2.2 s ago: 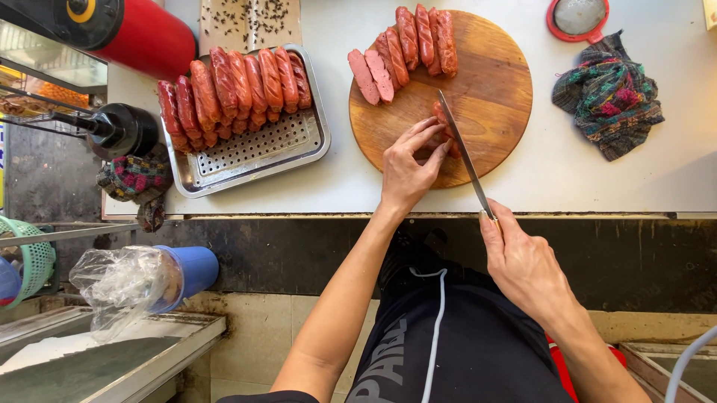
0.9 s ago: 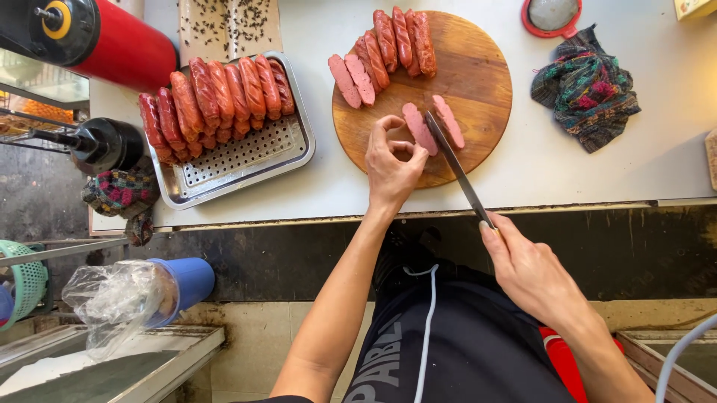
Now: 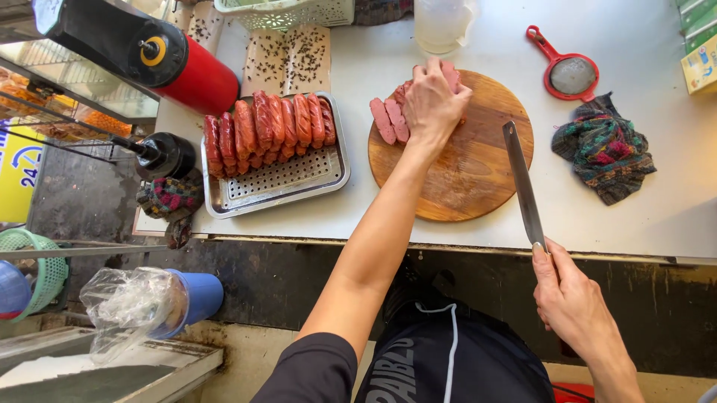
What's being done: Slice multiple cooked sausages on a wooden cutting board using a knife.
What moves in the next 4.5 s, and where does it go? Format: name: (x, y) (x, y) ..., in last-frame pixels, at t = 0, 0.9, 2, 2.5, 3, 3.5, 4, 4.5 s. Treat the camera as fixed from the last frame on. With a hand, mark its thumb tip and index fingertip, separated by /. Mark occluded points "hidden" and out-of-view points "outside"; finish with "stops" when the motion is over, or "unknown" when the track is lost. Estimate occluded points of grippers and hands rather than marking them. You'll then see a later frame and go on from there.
long kitchen knife: (529, 207) (535, 204) (498, 202) (499, 203) (499, 202) (501, 219) (493, 206) (489, 190)
red cooked sausage: (448, 81) (489, 94) stops
red cooked sausage: hidden (367, 95) (480, 176) (482, 175) (481, 176) (477, 176) (474, 176) (479, 175)
left hand: (460, 87)/(435, 61) (379, 104)/(370, 111) (478, 188)/(480, 168) (480, 186)/(483, 168) (478, 187)/(482, 170) (474, 186)/(477, 169) stops
right hand: (532, 248)/(536, 240) (538, 248)/(545, 240) (510, 242)/(514, 231) (512, 247)/(515, 234) (508, 239)/(513, 227) (512, 261)/(515, 247) (504, 245)/(505, 238) (497, 227)/(499, 219)

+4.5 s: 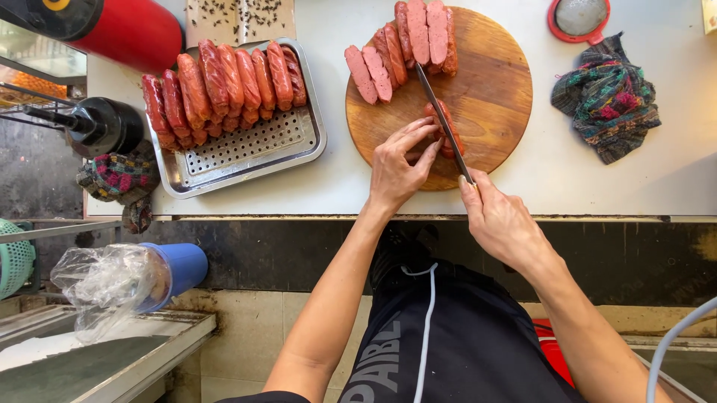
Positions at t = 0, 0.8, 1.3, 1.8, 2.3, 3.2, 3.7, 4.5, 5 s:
long kitchen knife: (455, 147) (501, 170) (506, 173) (511, 156) (488, 168) (474, 164) (478, 169) (481, 182) (467, 160)
red cooked sausage: (445, 129) (424, 130) (349, 63) (388, 63) stops
red cooked sausage: (279, 74) (279, 74) (279, 74) (279, 74) (383, 112) (453, 140) (458, 139) (458, 140) (452, 142)
left hand: (435, 145)/(435, 123) (440, 133)/(420, 103) (387, 51)/(361, 37) (339, 61)/(329, 51) (401, 119)/(387, 109) (455, 149)/(449, 127) (456, 148)/(451, 126) (452, 153)/(448, 129) (447, 155)/(444, 131)
right hand: (467, 188)/(470, 176) (508, 218)/(513, 208) (514, 221)/(521, 207) (520, 210)/(531, 194) (500, 217)/(510, 202) (489, 207)/(495, 192) (494, 217)/(499, 198) (495, 229)/(499, 210) (479, 201)/(480, 187)

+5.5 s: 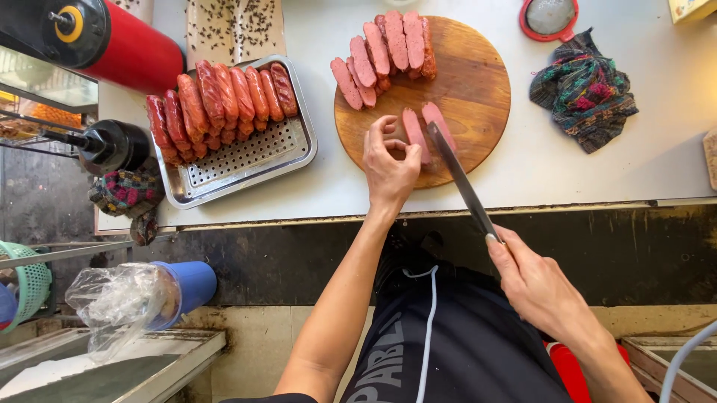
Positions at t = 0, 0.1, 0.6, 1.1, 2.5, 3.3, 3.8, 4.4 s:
long kitchen knife: (469, 196) (486, 185) (514, 177) (518, 167) (485, 171) (469, 161) (473, 174) (460, 165)
red cooked sausage: (427, 132) (422, 132) (422, 137) (389, 46) (403, 39) stops
dark red scored sausage: (283, 90) (283, 90) (283, 90) (283, 90) (427, 146) (444, 135) (448, 132) (440, 136)
left hand: (416, 140)/(397, 115) (431, 132)/(396, 109) (437, 145)/(423, 122) (413, 42)/(386, 29) (453, 173)/(433, 116) (448, 166)/(444, 131) (447, 167)/(443, 130) (441, 170)/(437, 135)
right hand: (493, 240)/(491, 223) (498, 232)/(498, 222) (518, 218)/(525, 212) (522, 214)/(528, 206) (492, 213)/(505, 203) (485, 203)/(491, 188) (490, 220)/(494, 204) (475, 207)/(480, 193)

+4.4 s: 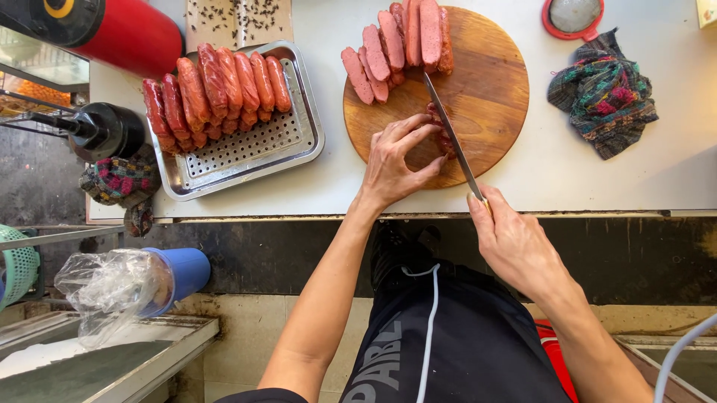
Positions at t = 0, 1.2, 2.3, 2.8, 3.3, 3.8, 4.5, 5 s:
long kitchen knife: (462, 158) (529, 147) (535, 121) (514, 125) (509, 126) (519, 122) (535, 107) (543, 93)
dark red scored sausage: (443, 130) (449, 123) (180, 111) stops
left hand: (441, 162)/(438, 126) (470, 123)/(444, 89) (280, 26)/(259, 16) (253, 98)/outside (276, 95)/outside (225, 98)/outside (178, 72)/outside (173, 87)/outside
right hand: (477, 202)/(481, 186) (535, 198)/(540, 182) (538, 182)/(551, 161) (520, 182)/(535, 161) (517, 181)/(532, 159) (522, 182)/(539, 156) (535, 176)/(553, 147) (544, 165)/(564, 136)

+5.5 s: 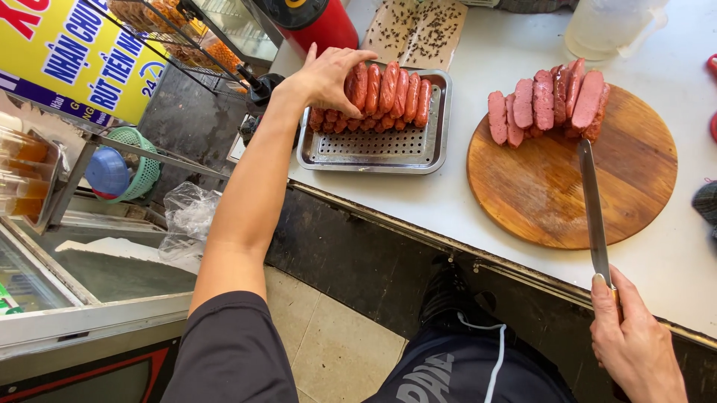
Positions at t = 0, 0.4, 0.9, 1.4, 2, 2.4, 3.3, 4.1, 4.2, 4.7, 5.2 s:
long kitchen knife: (597, 235) (602, 238) (597, 239) (582, 255) (574, 256) (549, 258) (534, 246) (532, 251) (529, 249) (528, 274) (523, 267)
red cooked sausage: hidden hidden hidden hidden (406, 123) (515, 219) (519, 221) (519, 227) (517, 228) (516, 234) (517, 239)
left hand: (355, 121)/(374, 50) (353, 124)/(366, 38) (388, 124)/(418, 50) (376, 137)/(396, 64) (402, 154)/(428, 92) (529, 239)/(511, 200) (511, 237)/(515, 215) (510, 241)/(515, 221) (509, 242)/(514, 223) (507, 250)/(514, 228) (508, 253)/(508, 231)
right hand: (596, 287)/(609, 274) (599, 288)/(615, 277) (597, 289)/(611, 277) (586, 301)/(598, 290) (581, 304)/(590, 293) (555, 292)/(557, 290) (547, 285)/(546, 276) (543, 286)/(540, 280) (539, 285)/(537, 278) (540, 317)/(539, 307) (534, 304)/(531, 296)

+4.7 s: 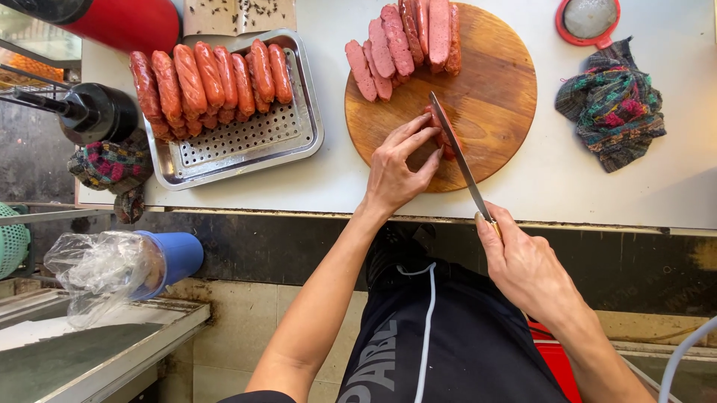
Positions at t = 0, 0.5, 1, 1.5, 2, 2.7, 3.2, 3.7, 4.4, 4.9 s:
long kitchen knife: (467, 175) (459, 168) (478, 183) (443, 124) (465, 120) (490, 122) (446, 157) (444, 158) (447, 167) (438, 161)
red cooked sausage: (443, 132) (445, 137) (432, 131) (392, 62) (425, 50) (441, 41) stops
red cooked sausage: hidden hidden hidden hidden (258, 108) (266, 73) (417, 129) (425, 131) (425, 134) (419, 135)
left hand: (439, 154)/(438, 125) (440, 158)/(433, 132) (444, 143)/(421, 113) (419, 83)/(404, 55) (436, 98)/(440, 88) (288, 84)/(275, 86) (419, 143)/(413, 124) (424, 150)/(424, 127) stops
right hand: (484, 223)/(490, 204) (476, 212)/(479, 196) (498, 227)/(501, 211) (454, 156)/(452, 168) (471, 154)/(471, 168) (494, 174)/(496, 172) (455, 196)/(463, 189) (457, 201)/(464, 186) (459, 213)/(468, 198) (450, 205)/(455, 194)

